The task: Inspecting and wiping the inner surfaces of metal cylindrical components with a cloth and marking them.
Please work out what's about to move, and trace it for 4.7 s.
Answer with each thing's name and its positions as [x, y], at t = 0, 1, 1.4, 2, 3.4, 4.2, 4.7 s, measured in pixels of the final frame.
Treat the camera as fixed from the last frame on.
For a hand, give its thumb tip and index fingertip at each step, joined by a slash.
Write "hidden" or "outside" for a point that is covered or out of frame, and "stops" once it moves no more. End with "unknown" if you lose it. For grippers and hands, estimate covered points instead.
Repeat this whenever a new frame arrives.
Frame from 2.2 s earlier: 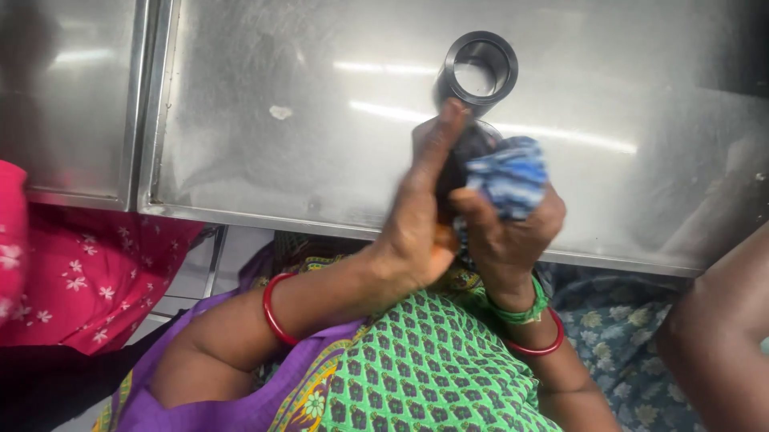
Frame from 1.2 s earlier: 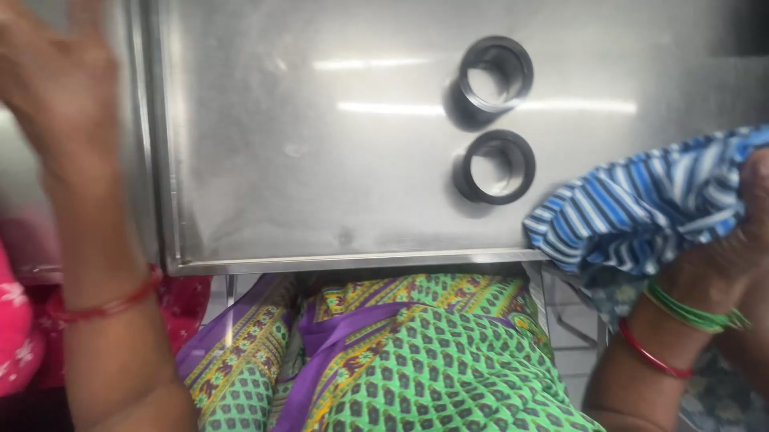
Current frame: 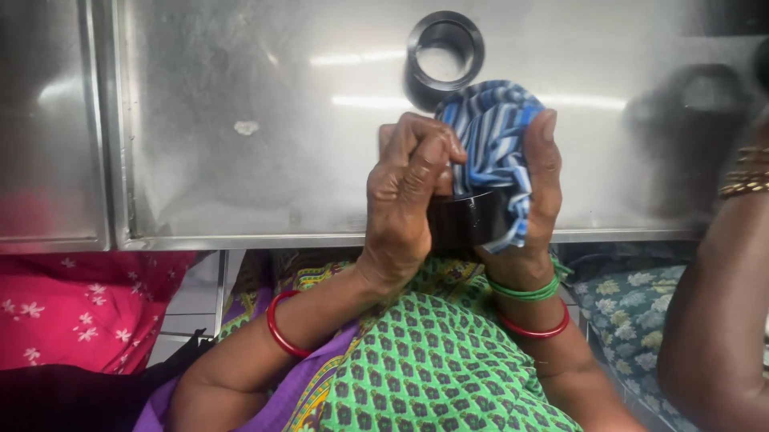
blue striped cloth: [493, 138] [480, 156] [572, 180] [516, 150] [524, 185] [524, 181] [528, 179]
black metal cylinder: [469, 216] [376, 188] [23, 130] [66, 41] stops
black metal cylinder: [445, 53] [445, 53] [445, 53] [445, 53] [462, 185] [469, 178] [470, 180]
left hand: [432, 138]/[452, 149] [324, 130]/[376, 127] [78, 98]/[52, 97] [387, 97]/[386, 37] [471, 233]/[469, 117] [467, 232]/[478, 128] [473, 236]/[473, 131]
right hand: [543, 112]/[484, 131] [494, 177]/[524, 150] [589, 106]/[611, 88] [533, 151]/[514, 124] [504, 181]/[510, 156] [505, 191]/[508, 176] [506, 185]/[506, 170]

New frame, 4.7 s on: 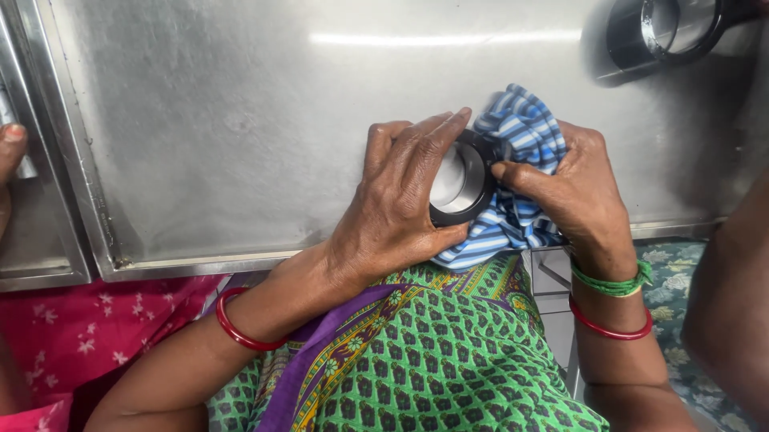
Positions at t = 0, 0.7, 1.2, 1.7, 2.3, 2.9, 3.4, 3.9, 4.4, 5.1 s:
blue striped cloth: [523, 162] [515, 154] [488, 181] [493, 149] [468, 147] [472, 147] [469, 143] [477, 133] stops
black metal cylinder: [458, 178] [451, 177] [459, 167] [467, 197] [462, 208] [478, 215] [458, 208] [454, 203] [455, 207] [456, 199]
left hand: [464, 227]/[461, 114] [455, 220]/[459, 111] [479, 206]/[440, 117] [489, 237]/[465, 138] [502, 235]/[449, 154] [490, 258]/[465, 149] [488, 240]/[445, 165] [488, 233]/[461, 172] [489, 242]/[460, 171] [474, 225]/[437, 151]
right hand: [499, 169]/[499, 153] [499, 166]/[495, 153] [469, 202]/[452, 161] [503, 173]/[463, 157] [495, 169]/[455, 164] [485, 165]/[473, 180] [482, 169]/[457, 151] [486, 176]/[461, 147] [482, 180]/[466, 157] [467, 171]/[457, 155]

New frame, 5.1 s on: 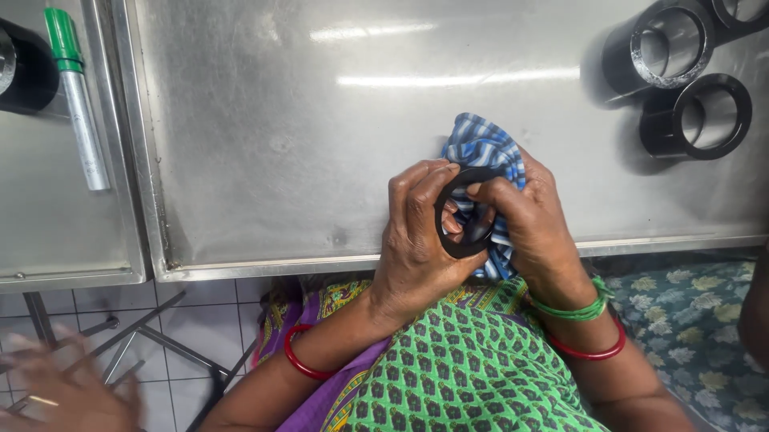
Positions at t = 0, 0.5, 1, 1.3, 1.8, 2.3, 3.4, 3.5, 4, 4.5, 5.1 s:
blue striped cloth: [487, 154] [510, 196] [475, 199] [538, 221] [584, 215] [569, 213] [585, 217] [621, 211] [474, 151] [530, 125] [588, 82]
black metal cylinder: [469, 212] [462, 200] [449, 202] [460, 185] [456, 87] outside hidden hidden hidden hidden hidden
black metal cylinder: [661, 47] [661, 47] [661, 47] [661, 47] [661, 47] [661, 47] [618, 41] [593, 44] [469, 84] stops
black metal cylinder: [738, 10] [738, 10] [738, 10] [738, 10] [738, 10] [738, 10] [697, 32] [668, 33] [541, 39] stops
black metal cylinder: [699, 118] [699, 118] [699, 118] [699, 118] [699, 118] [699, 118] outside [733, 71] hidden hidden [523, 141]
left hand: [487, 240]/[452, 168] [481, 238]/[448, 145] [472, 235]/[439, 148] [472, 216]/[447, 130] [469, 130]/[451, 34] outside [641, 106]/[656, 61] [611, 109]/[622, 72] [432, 23]/[442, 21] outside/[402, 9] outside/[356, 14]
right hand: [481, 188]/[471, 172] [517, 172]/[503, 168] [485, 212]/[480, 191] [616, 213]/[595, 223] [692, 203]/[668, 202] [672, 201]/[660, 185] [716, 200]/[711, 189] [766, 191]/[742, 178] [475, 186]/[483, 143] [434, 176]/[446, 109] [592, 119]/[585, 80]

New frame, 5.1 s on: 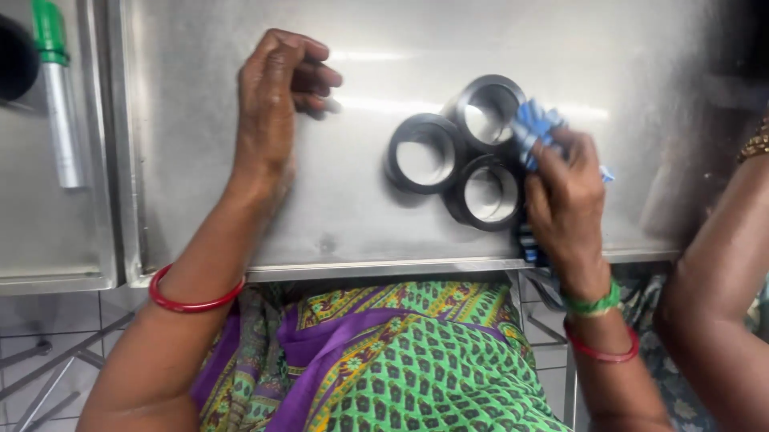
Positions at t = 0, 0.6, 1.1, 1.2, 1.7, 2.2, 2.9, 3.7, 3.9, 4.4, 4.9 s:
blue striped cloth: [538, 138] [483, 300] [558, 195] [556, 187] [596, 307] [597, 225] [401, 162] [411, 203] [437, 188] [570, 209] [603, 232]
black metal cylinder: [424, 154] [424, 154] [424, 154] [424, 154] [424, 154] [389, 194] [377, 230] [398, 237] [387, 195] [274, 203] outside
left hand: [292, 42]/[322, 63] [515, 257]/[506, 202] [504, 201]/[472, 176] [508, 192]/[480, 171] [436, 193]/[403, 170] [405, 235]/[391, 217] [339, 191]/[371, 192] [326, 165]/[382, 168] [310, 158]/[375, 148] [286, 179]/[304, 154] [38, 144]/outside
right hand: [542, 171]/[536, 137] [501, 307]/[482, 293] [766, 158]/[750, 161] [753, 146]/[743, 155] [594, 279]/[582, 257] [622, 218]/[611, 192] [398, 159]/[399, 151] [443, 158]/[396, 195] [430, 194]/[417, 164] [591, 132]/[598, 124] [614, 120]/[621, 112]

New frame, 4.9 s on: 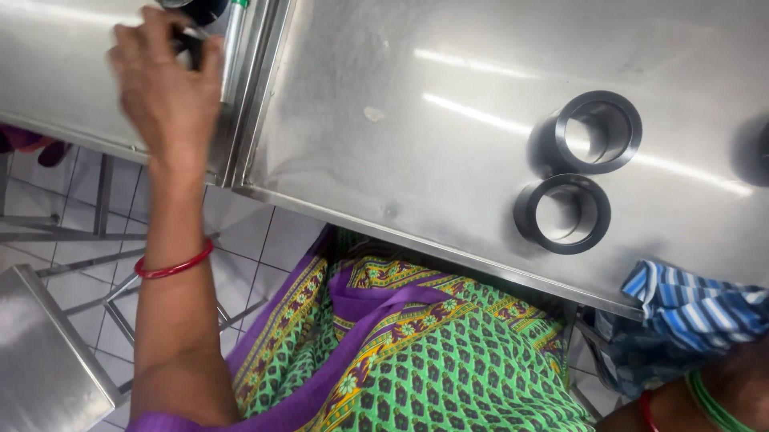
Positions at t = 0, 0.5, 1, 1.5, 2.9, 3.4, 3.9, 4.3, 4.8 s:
blue striped cloth: [697, 306] outside [697, 218] [636, 205] [612, 217] [725, 233] outside outside [627, 148]
black metal cylinder: [595, 132] [595, 132] [595, 132] [595, 132] [595, 132] [595, 132] [595, 132] [660, 150] [670, 180]
black metal cylinder: [565, 214] [565, 214] [642, 209] [672, 253] [497, 222] [125, 51] hidden hidden hidden
left hand: [216, 43]/[173, 22] [531, 197]/[554, 148] [619, 234]/[595, 229] [616, 192]/[585, 239] [448, 132]/[524, 141] [147, 38]/[114, 34] [329, 10]/outside [605, 194]/[619, 179] [572, 142]/[595, 162]
right hand: [757, 192]/[768, 187] outside [658, 223]/[686, 218] [668, 203]/[601, 219] [594, 218]/[631, 205] unknown

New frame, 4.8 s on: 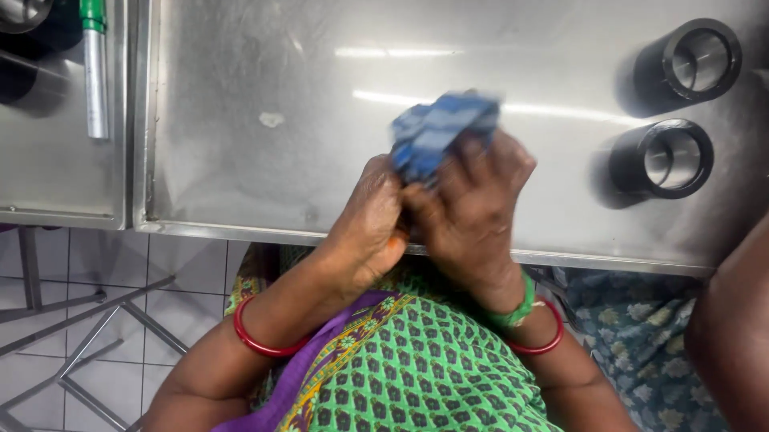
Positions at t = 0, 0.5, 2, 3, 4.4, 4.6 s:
blue striped cloth: [442, 132] [447, 142] [432, 126] [452, 162] [452, 221] [459, 215]
black metal cylinder: [483, 152] [460, 207] hidden [450, 220] [410, 190] [415, 190]
left hand: [409, 135]/[439, 148] [461, 184]/[470, 205] [439, 211]/[440, 178] [458, 272]/[458, 234] [420, 229]/[415, 192] [420, 228]/[418, 182]
right hand: [404, 182]/[424, 143] [476, 131]/[442, 136] [411, 168]/[422, 149] [431, 200]/[441, 172] [445, 185]/[436, 145] [435, 185]/[436, 141]

